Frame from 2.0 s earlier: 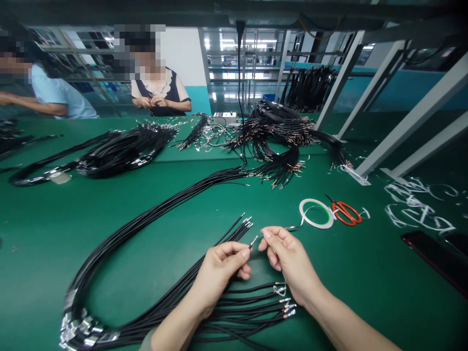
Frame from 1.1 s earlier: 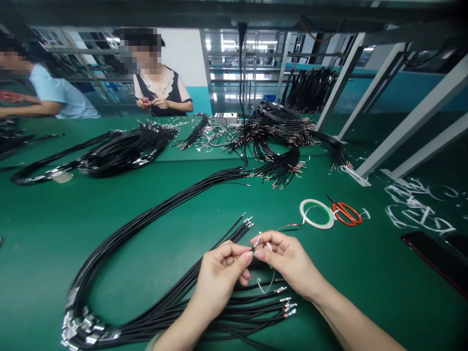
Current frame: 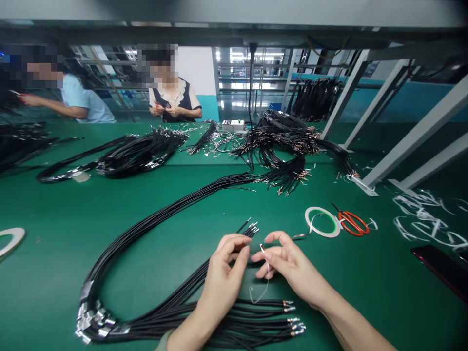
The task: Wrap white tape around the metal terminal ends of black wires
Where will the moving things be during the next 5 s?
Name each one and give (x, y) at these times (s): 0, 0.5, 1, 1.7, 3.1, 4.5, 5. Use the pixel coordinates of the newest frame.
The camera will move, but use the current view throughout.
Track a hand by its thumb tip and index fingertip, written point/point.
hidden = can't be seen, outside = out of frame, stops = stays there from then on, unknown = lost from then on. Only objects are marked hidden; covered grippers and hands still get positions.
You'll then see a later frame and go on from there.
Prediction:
strip of white tape: (282, 244) (281, 243) (276, 233) stops
left hand: (248, 253)/(255, 245) (254, 256)/(259, 258) (254, 260)/(262, 258) (254, 258)/(260, 265) (261, 260)/(262, 267) (250, 245)/(253, 247) (249, 245)/(251, 248)
right hand: (266, 249)/(267, 244) (262, 254)/(260, 260) (261, 255)/(259, 260) (261, 257)/(253, 256) (264, 253)/(256, 250) unknown

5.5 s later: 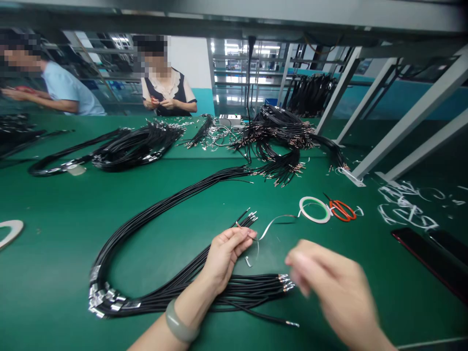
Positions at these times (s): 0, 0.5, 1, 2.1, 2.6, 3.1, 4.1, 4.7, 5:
black wire with metal terminal: hidden hidden hidden hidden hidden hidden hidden (234, 228) (257, 232)
strip of white tape: (272, 221) (274, 220) (279, 223) (274, 222) (275, 224) (278, 227) (278, 223) (279, 217) (281, 215)
scrap of white tape backing: (249, 260) (331, 243) hidden hidden hidden hidden hidden hidden hidden
left hand: (248, 230)/(252, 232) (252, 231)/(254, 232) (262, 242)/(264, 248) (248, 241)/(255, 240) (248, 240)/(254, 241) (248, 241)/(254, 244) (248, 239)/(253, 242) (231, 231)/(232, 234) (250, 238)/(252, 236)
right hand: (277, 262)/(272, 268) (327, 233)/(336, 247) (260, 237)/(251, 224) (257, 241)/(248, 236) (257, 242)/(247, 240) (258, 244)/(248, 228) (257, 241)/(251, 239) (273, 219)/(268, 223) (277, 217)/(273, 221)

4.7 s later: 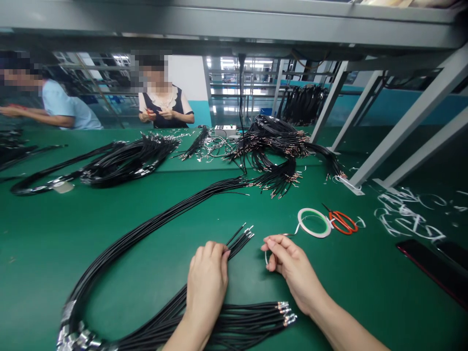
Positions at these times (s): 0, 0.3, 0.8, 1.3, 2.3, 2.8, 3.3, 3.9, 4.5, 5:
black wire with metal terminal: (230, 248) (255, 253) (255, 255) (256, 253) (239, 270) (250, 259) (251, 254) (249, 255) (252, 258) (254, 261)
strip of white tape: (278, 235) (280, 233) (279, 231) (281, 230) (282, 240) (283, 236) (285, 231) (285, 245) stops
left hand: (227, 252)/(228, 255) (246, 261)/(249, 258) (247, 263)/(253, 263) (247, 262)/(252, 265) (219, 280)/(220, 260) (247, 264)/(246, 250) (246, 264)/(256, 251) (247, 261)/(248, 253) (248, 265)/(250, 259) (249, 269)/(257, 263)
right hand: (271, 239)/(267, 242) (275, 236)/(271, 239) (267, 243)/(268, 238) (267, 243)/(268, 235) (248, 262)/(251, 247) (262, 248)/(259, 239) (274, 237)/(267, 235) (257, 259)/(254, 266) (256, 258)/(255, 269) (256, 258)/(258, 273)

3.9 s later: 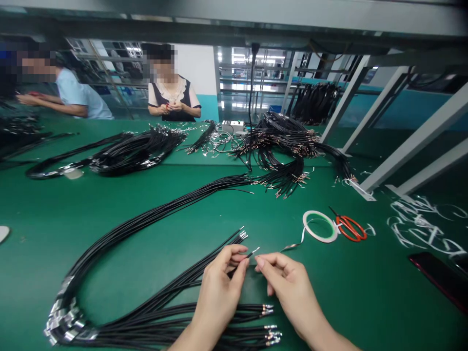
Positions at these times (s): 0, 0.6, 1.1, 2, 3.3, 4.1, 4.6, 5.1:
left hand: (247, 260)/(249, 252) (249, 265)/(251, 258) (249, 268)/(258, 263) (249, 263)/(258, 249) (250, 259)/(256, 261) (251, 258)/(252, 250) (247, 254)/(253, 248) (249, 263)/(249, 257)

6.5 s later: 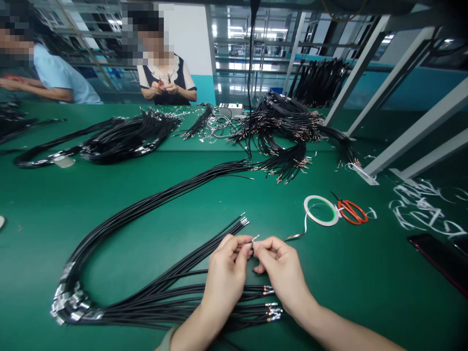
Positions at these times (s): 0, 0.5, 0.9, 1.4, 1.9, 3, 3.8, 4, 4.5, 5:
right hand: (255, 243)/(254, 251) (254, 244)/(252, 250) (255, 244)/(253, 250) (255, 244)/(256, 251) (258, 243)/(259, 254) (253, 246)/(251, 253) (252, 245)/(247, 243) (252, 244)/(249, 238) (253, 243)/(253, 249) (253, 244)/(252, 250)

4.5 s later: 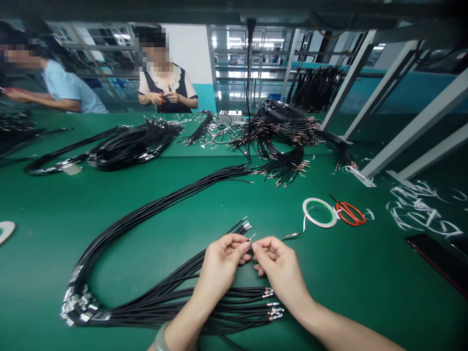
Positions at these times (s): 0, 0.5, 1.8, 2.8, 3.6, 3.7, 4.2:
left hand: (252, 243)/(250, 241) (251, 242)/(250, 241) (250, 242)/(249, 256) (253, 244)/(249, 247) (253, 244)/(249, 258) stops

